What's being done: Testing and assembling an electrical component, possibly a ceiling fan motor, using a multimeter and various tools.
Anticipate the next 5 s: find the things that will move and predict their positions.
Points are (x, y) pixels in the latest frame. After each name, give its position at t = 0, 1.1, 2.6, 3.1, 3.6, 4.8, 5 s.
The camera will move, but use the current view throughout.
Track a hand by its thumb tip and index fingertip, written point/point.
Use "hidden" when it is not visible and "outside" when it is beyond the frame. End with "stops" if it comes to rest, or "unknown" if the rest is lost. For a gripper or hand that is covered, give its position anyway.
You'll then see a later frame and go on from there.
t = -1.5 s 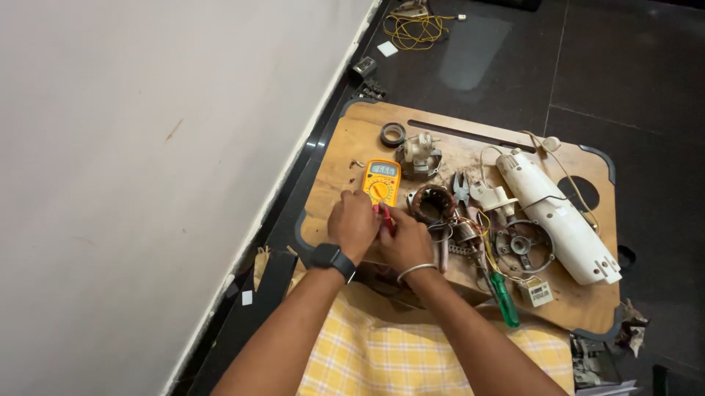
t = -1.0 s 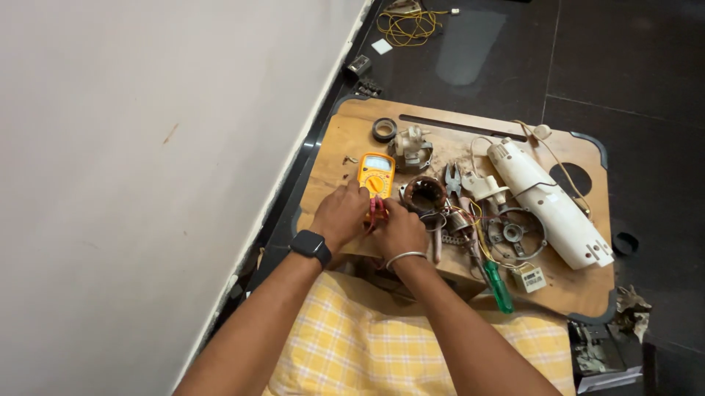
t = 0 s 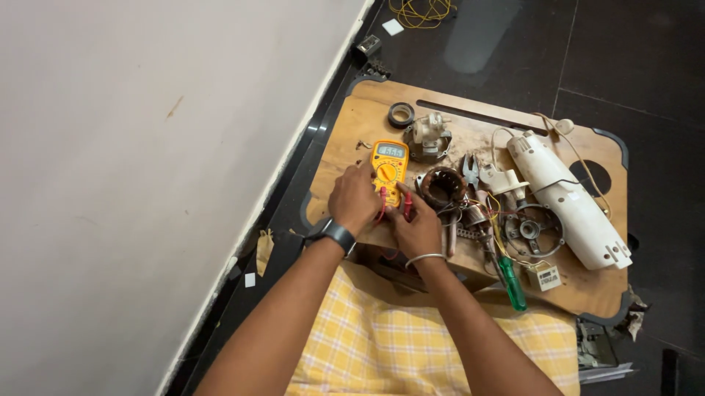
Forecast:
left hand: (379, 191)/(372, 176) (382, 201)/(372, 192) (385, 197)/(372, 172) (386, 198)/(380, 174) (385, 180)/(382, 172) stops

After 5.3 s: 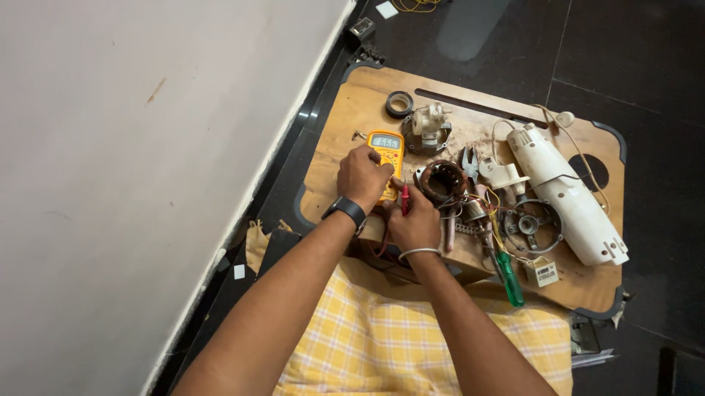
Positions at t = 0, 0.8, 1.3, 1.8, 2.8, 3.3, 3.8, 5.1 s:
left hand: (388, 166)/(378, 161) (379, 158)/(384, 157) (381, 167)/(382, 159) (385, 168)/(380, 160) (375, 169)/(380, 161) (349, 136)/(356, 134) (350, 143)/(350, 140) (381, 172)/(378, 165)

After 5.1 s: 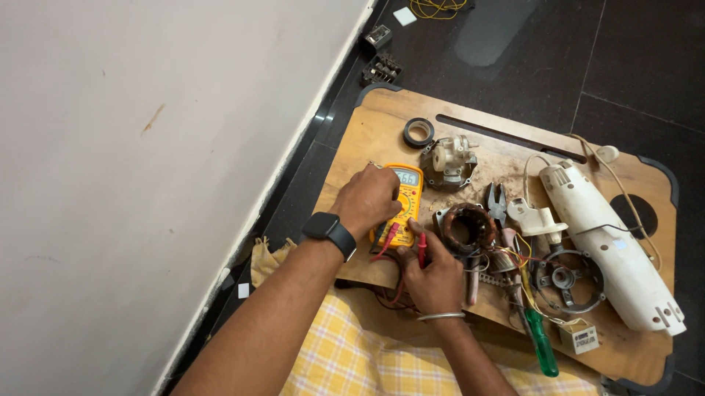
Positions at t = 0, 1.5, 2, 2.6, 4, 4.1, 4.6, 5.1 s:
red test probe: (422, 247) (421, 249) (420, 249) (419, 247) (491, 209) (493, 214) (486, 231) (489, 234)
black test probe: hidden hidden hidden hidden (531, 231) (534, 231) (538, 243) (541, 248)
left hand: (393, 206)/(390, 198) (414, 197)/(397, 201) (390, 207)/(399, 201) (391, 198)/(397, 197) (495, 209)/(494, 205) (505, 212)/(498, 207) (512, 219)/(507, 221) (515, 218)/(502, 226)
right hand: (402, 248)/(413, 224) (402, 248)/(414, 226) (401, 248)/(411, 225) (400, 248)/(411, 223) (521, 242)/(508, 218) (519, 239)/(516, 202) (520, 248)/(525, 232) (527, 251)/(524, 244)

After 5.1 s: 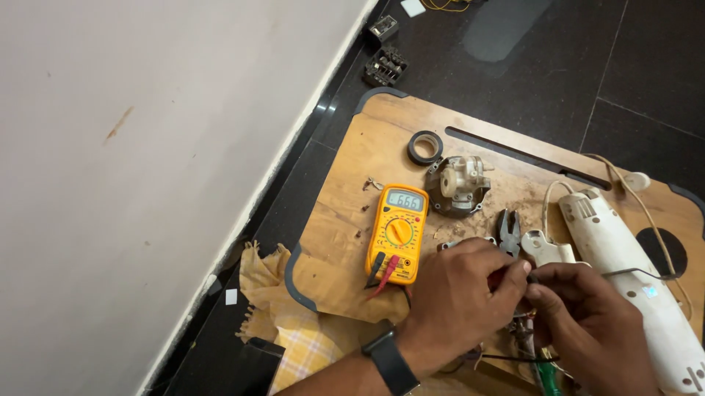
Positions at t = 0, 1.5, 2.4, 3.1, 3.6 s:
left hand: (527, 268)/(511, 271) (542, 320)/(518, 321) (554, 362)/(550, 348) (568, 365)/(574, 369) (568, 372)/(566, 371)
right hand: (535, 291)/(532, 280) (404, 213)/(395, 208) (406, 231)/(396, 219) (404, 233)/(424, 228) (408, 226)/(432, 241)

